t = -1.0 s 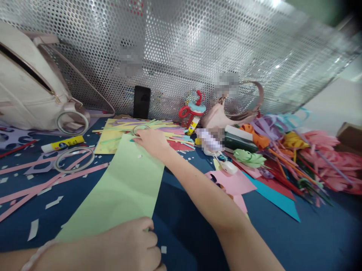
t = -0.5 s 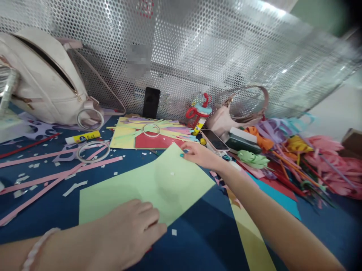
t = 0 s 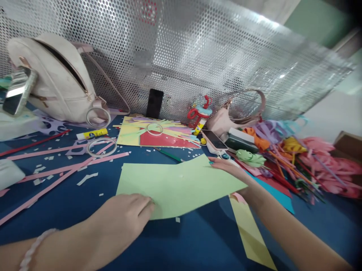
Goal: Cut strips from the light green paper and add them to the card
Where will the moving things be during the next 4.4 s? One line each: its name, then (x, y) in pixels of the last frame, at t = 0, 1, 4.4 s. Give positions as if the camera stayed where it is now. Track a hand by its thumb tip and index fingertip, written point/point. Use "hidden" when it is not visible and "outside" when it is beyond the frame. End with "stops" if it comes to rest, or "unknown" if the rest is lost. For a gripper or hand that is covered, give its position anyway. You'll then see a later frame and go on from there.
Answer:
left hand: (139, 218)/(155, 206) (136, 223)/(136, 235) unknown
right hand: (209, 165)/(205, 159) (181, 214)/(182, 220) (153, 209)/(155, 216)

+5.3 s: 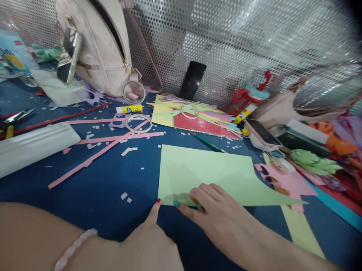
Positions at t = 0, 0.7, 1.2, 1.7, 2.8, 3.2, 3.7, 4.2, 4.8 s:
right hand: (197, 217)/(179, 209) (253, 215)/(222, 211) (237, 211)/(228, 213) (231, 217)/(221, 219) (223, 205)/(221, 208) (200, 225)/(187, 211) (220, 215)/(200, 210) (221, 215)/(199, 210) (198, 220)/(181, 205)

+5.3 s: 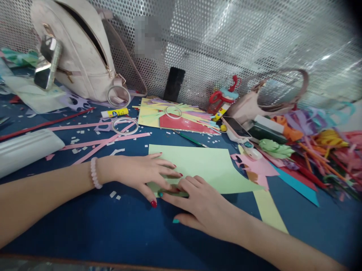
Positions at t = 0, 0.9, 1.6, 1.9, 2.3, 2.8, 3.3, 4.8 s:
left hand: (157, 206)/(173, 195) (159, 205)/(178, 194) (170, 193)/(181, 197) (172, 195)/(180, 197) (163, 203)/(181, 196) (161, 202)/(173, 196) (163, 203)/(181, 196) (164, 202)/(179, 196)
right hand: (173, 217)/(162, 197) (195, 194)/(187, 196) (195, 191)/(189, 197) (195, 190)/(193, 196) (195, 188)/(192, 196) (176, 217)/(168, 200) (201, 207)/(189, 203) (250, 203)/(248, 211)

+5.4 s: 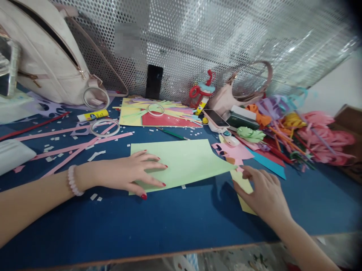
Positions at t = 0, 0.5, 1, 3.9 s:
light green paper sheet: (175, 163) (175, 172) (160, 185) (150, 183)
left hand: (147, 195)/(164, 187) (151, 189)/(166, 182) (155, 203)/(172, 186) outside/(206, 234)
right hand: (236, 177)/(237, 167) (230, 174)/(222, 169) (177, 137)/(169, 132) unknown

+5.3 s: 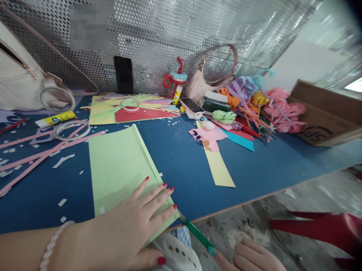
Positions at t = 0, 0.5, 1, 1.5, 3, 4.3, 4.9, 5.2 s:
light green paper sheet: (124, 173) (125, 173) (126, 174) (126, 173) (126, 176) (122, 190) (127, 187) (127, 188)
green craft knife: hidden hidden hidden (185, 206) (168, 177) (163, 165) (159, 161) (157, 156)
left hand: (160, 257)/(179, 213) (161, 261)/(180, 211) (163, 260)/(180, 211) (164, 264)/(180, 213) (165, 262)/(178, 211) (153, 194)/(163, 168) (138, 170)/(149, 153) (139, 171)/(149, 153)

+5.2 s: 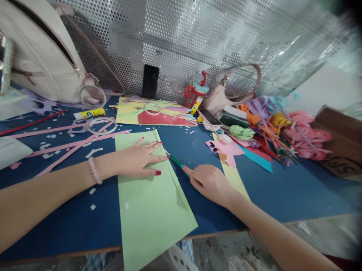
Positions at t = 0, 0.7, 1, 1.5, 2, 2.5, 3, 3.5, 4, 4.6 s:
light green paper sheet: (149, 188) (149, 188) (150, 188) (150, 189) (149, 181) stops
green craft knife: (177, 162) (170, 150) (167, 146) (164, 138) (178, 138) (173, 130) stops
thin light green paper strip: hidden hidden hidden (177, 184) (193, 198) (184, 158) (147, 106) (151, 106) (148, 109) hidden
thin pale tape ring: (152, 108) (152, 108) (152, 108) (152, 108) (152, 108) (152, 108) (150, 106) (170, 84) (158, 103) (156, 107)
right hand: (191, 173)/(182, 169) (184, 160)/(176, 157) (181, 156)/(173, 153) (177, 147)/(169, 144) (182, 147)/(180, 141) (178, 140)/(171, 141) (149, 112)/(150, 109) (171, 92)/(168, 93) (160, 107)/(157, 109) (161, 110)/(161, 111)

